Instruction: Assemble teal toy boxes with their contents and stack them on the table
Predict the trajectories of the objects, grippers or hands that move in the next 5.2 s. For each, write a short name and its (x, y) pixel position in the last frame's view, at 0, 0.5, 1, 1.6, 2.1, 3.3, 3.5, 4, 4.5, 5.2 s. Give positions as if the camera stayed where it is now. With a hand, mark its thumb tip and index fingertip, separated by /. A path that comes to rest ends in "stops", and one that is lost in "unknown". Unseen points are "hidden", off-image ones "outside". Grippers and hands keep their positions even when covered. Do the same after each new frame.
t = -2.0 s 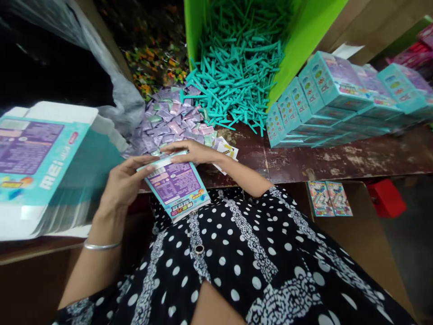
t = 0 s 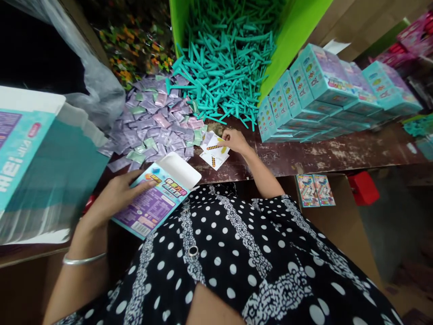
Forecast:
teal and purple toy box: (153, 199) (154, 198) (152, 198) (153, 198) (159, 189) (160, 187) (161, 181) (145, 179) (147, 178) (143, 177)
white picture card: (214, 144) (214, 144) (214, 144) (216, 141) (182, 155) hidden hidden hidden hidden hidden
small pastel sachet: hidden hidden hidden hidden hidden (225, 116) (213, 119) hidden hidden hidden
teal plastic tool: hidden hidden hidden hidden hidden (215, 117) (200, 126) hidden hidden hidden
left hand: (157, 181)/(153, 178) (155, 179)/(152, 179) (154, 180)/(151, 180) (156, 179)/(153, 180) (163, 167)/(159, 168) (162, 167)/(160, 171) (162, 164)/(159, 167) (137, 158)/(144, 162) (135, 158)/(145, 163) (123, 158)/(134, 160)
right hand: (217, 145)/(222, 143) (220, 137)/(217, 139) (214, 144)/(222, 153) (218, 138)/(228, 142) (180, 154)/(183, 148) (225, 122)/(227, 121) (211, 129)/(219, 124) (121, 99)/(119, 101) (61, 83)/(52, 81) (159, 118)/(155, 115)

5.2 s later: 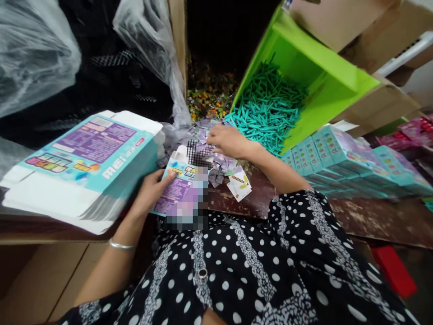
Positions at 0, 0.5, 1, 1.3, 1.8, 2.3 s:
teal and purple toy box: (181, 191) (188, 188) (186, 187) (187, 185) (199, 189) (205, 190)
clear bag of colorful pieces: hidden hidden hidden (210, 106) (203, 158) hidden
left hand: (179, 173)/(177, 175) (186, 174)/(183, 176) (187, 172)/(185, 177) (188, 172)/(185, 175) (195, 174)/(188, 173) (195, 175)/(188, 167)
right hand: (211, 150)/(209, 147) (218, 114)/(214, 109) unknown

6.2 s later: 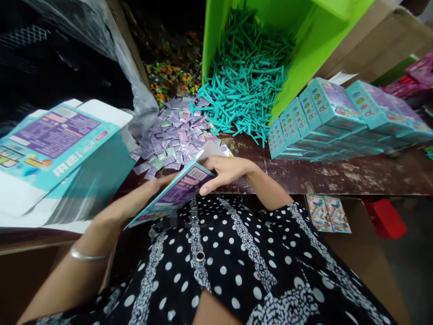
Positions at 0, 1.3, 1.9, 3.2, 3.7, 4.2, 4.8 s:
teal and purple toy box: (175, 191) (182, 189) (177, 195) (167, 159) (169, 195) (165, 197) (161, 199)
right hand: (198, 199)/(203, 192) (189, 147)/(198, 146) (180, 160)/(189, 163) (200, 168)/(195, 136) (189, 183)/(190, 174) (225, 161)/(228, 148) (235, 150)/(239, 150)

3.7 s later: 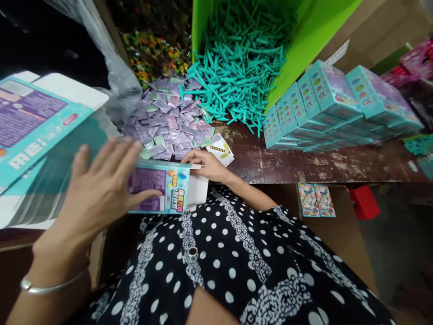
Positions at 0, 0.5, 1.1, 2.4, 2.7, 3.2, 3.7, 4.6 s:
teal and purple toy box: (159, 188) (155, 190) (151, 192) (153, 185) (156, 179) (156, 179) (155, 169) (154, 167)
white picture card: (220, 150) (220, 150) (225, 144) (175, 133) hidden hidden hidden hidden
right hand: (181, 175)/(181, 165) (219, 151)/(222, 137) (229, 139)/(233, 139) (185, 127)/(181, 115) (176, 128)/(168, 125) (216, 102)/(212, 100) (149, 124)/(153, 127) (106, 62)/(89, 58)

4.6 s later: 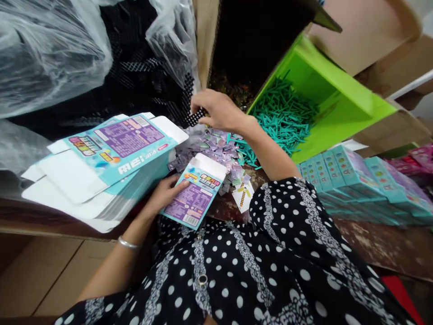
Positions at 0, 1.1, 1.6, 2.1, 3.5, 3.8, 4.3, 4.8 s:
teal and purple toy box: (194, 194) (195, 191) (194, 207) hidden (214, 201) (213, 203) (214, 205) (212, 212)
left hand: (192, 182)/(190, 183) (194, 180)/(189, 183) (181, 205)/(177, 194) unknown
right hand: (200, 120)/(193, 117) (243, 133)/(241, 130) (235, 113)/(232, 110) (228, 116)/(227, 114) (215, 164)/(218, 173) (212, 170)/(215, 176) (235, 187)/(233, 171) (232, 183)/(234, 182)

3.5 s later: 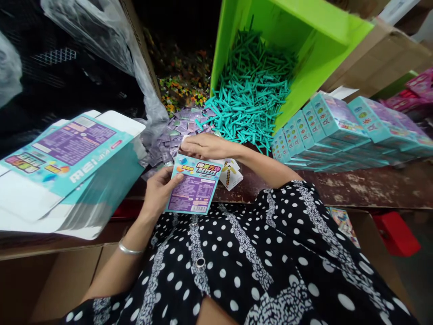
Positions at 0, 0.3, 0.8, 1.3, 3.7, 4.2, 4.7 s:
teal and purple toy box: (194, 185) (194, 187) (197, 190) (197, 196) (350, 109) stops
teal and purple toy box: (68, 155) (68, 155) (68, 155) (68, 155) hidden (160, 202) (179, 200)
left hand: (184, 173)/(182, 170) (186, 173)/(174, 153) (186, 180)/(177, 160) (182, 169)/(169, 168) unknown
right hand: (176, 148)/(187, 157) (172, 154)/(187, 160) (209, 167)/(208, 151) (205, 163)/(211, 162) (321, 127)/(303, 122) (189, 170)/(194, 169) (197, 208)/(204, 198)

